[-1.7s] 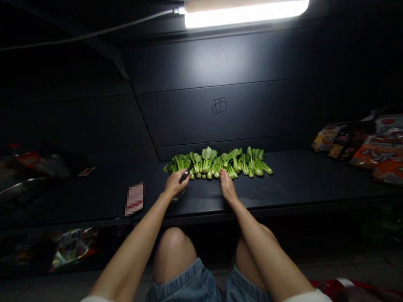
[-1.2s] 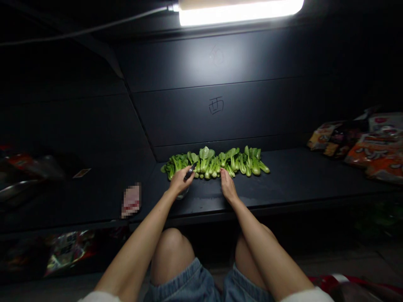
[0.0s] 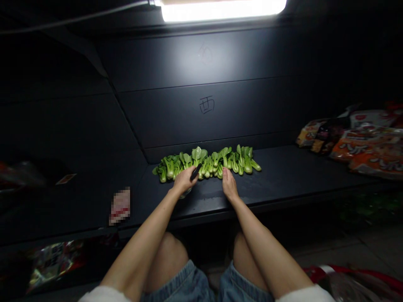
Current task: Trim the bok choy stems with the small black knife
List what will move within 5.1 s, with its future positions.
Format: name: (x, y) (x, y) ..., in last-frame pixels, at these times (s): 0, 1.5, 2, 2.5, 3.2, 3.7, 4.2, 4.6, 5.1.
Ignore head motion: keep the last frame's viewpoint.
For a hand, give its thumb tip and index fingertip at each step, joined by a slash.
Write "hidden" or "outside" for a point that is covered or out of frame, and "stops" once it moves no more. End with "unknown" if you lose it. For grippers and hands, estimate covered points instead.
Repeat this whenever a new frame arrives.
clear spray bottle with black nozzle: (188, 185) (204, 182) (209, 181) (218, 179) (220, 177) (217, 177) (214, 177) (206, 178) (200, 182)
left hand: (198, 175)/(198, 173) (213, 172)/(211, 171) (218, 172)/(218, 170) (227, 170)/(225, 170) (227, 166)/(226, 166) (223, 163)/(223, 166) (220, 164)/(220, 166) (213, 165)/(212, 168) (208, 168)/(207, 170)
right hand: (225, 169)/(221, 168) (240, 167)/(236, 165) (247, 168)/(242, 166) (255, 169)/(249, 167) (256, 170)/(251, 168) (253, 169)/(248, 168) (252, 169)/(247, 167) (247, 168)/(243, 166) (243, 168)/(239, 166)

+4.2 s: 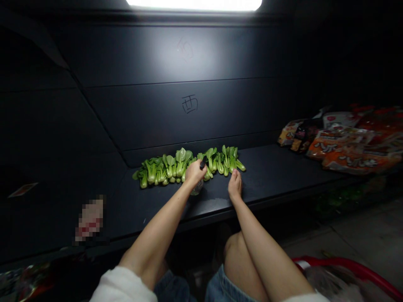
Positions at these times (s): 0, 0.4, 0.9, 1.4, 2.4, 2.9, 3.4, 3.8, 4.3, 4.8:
clear spray bottle with black nozzle: (198, 180) (190, 182) (184, 187) (178, 189) (168, 191) (165, 191) stops
left hand: (204, 166)/(204, 168) (197, 167)/(197, 170) (191, 171)/(192, 173) (188, 173)/(188, 175) (178, 173)/(178, 176) (174, 174)/(175, 175) stops
right hand: (236, 170)/(232, 168) (231, 170)/(228, 167) (227, 170)/(224, 167) (222, 170)/(220, 167) (215, 170)/(213, 168) (211, 171)/(210, 169) (203, 177)/(200, 173) (203, 177)/(203, 169) (204, 174)/(204, 177) (197, 181)/(197, 182)

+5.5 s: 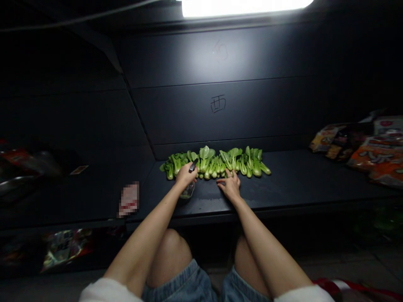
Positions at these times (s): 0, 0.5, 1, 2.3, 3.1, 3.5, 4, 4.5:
clear spray bottle with black nozzle: (188, 185) (187, 185) (184, 185) (169, 189) (165, 190) (162, 192) (168, 190) (178, 188)
left hand: (197, 168)/(197, 171) (197, 171)/(197, 174) (192, 167)/(192, 169) (175, 170)/(176, 174) (168, 170)/(169, 172) (165, 172)/(167, 175) (172, 170)/(173, 173) (187, 170)/(187, 173)
right hand: (219, 184)/(217, 183) (222, 181)/(220, 179) (220, 181)/(219, 179) (212, 179)/(209, 177) (211, 179)/(208, 177) (211, 179)/(208, 177) (213, 179)/(210, 175) (217, 178)/(214, 174)

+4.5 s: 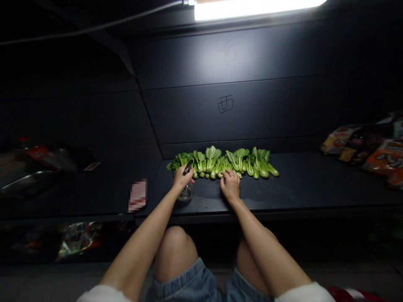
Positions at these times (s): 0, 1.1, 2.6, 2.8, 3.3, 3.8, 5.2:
clear spray bottle with black nozzle: (185, 186) (204, 182) (216, 183) (217, 182) (222, 181) stops
left hand: (194, 169)/(193, 172) (212, 167)/(212, 169) (226, 168)/(225, 171) (227, 168)/(226, 170) (232, 166)/(232, 168) stops
right hand: (223, 178)/(221, 173) (235, 177)/(231, 172) (248, 178)/(249, 168) (248, 178)/(249, 168) (250, 178)/(251, 168) (252, 178)/(253, 169) (252, 178)/(255, 169)

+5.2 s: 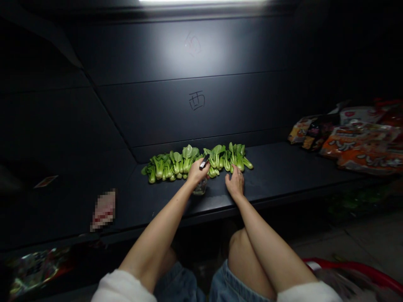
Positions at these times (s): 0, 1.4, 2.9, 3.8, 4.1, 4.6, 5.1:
clear spray bottle with black nozzle: (200, 180) (174, 189) (152, 195) (145, 196) (144, 195) (142, 195) (147, 194)
left hand: (210, 164)/(210, 166) (181, 170)/(181, 172) (155, 172)/(156, 173) (146, 175)/(148, 178) (144, 174)/(146, 177) (142, 176)/(143, 177) (147, 172)/(149, 175)
right hand: (229, 174)/(231, 165) (206, 176)/(206, 166) (198, 178)/(197, 167) stops

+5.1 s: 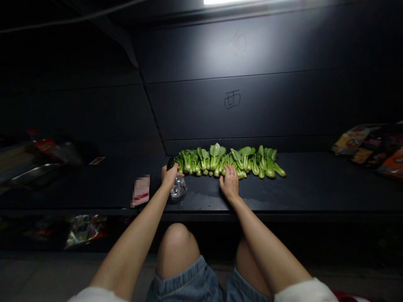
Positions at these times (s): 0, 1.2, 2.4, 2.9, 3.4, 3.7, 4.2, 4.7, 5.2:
clear spray bottle with black nozzle: (176, 184) (188, 182) (205, 181) (210, 179) (216, 180) (219, 179) (225, 179) (229, 179) (234, 180)
left hand: (178, 164)/(179, 167) (199, 166)/(198, 169) (216, 166)/(215, 168) (220, 164)/(219, 166) (226, 166)/(225, 169) (231, 166)/(229, 168) (236, 168)/(234, 169) (240, 169)/(239, 170) (245, 168)/(244, 171)
right hand: (223, 176)/(223, 166) (225, 176)/(226, 166) (235, 176)/(236, 166) (240, 176)/(241, 166) (243, 176)/(245, 165) (245, 176)/(247, 165) (250, 177)/(253, 167) (254, 178)/(256, 168) (258, 177)/(261, 167)

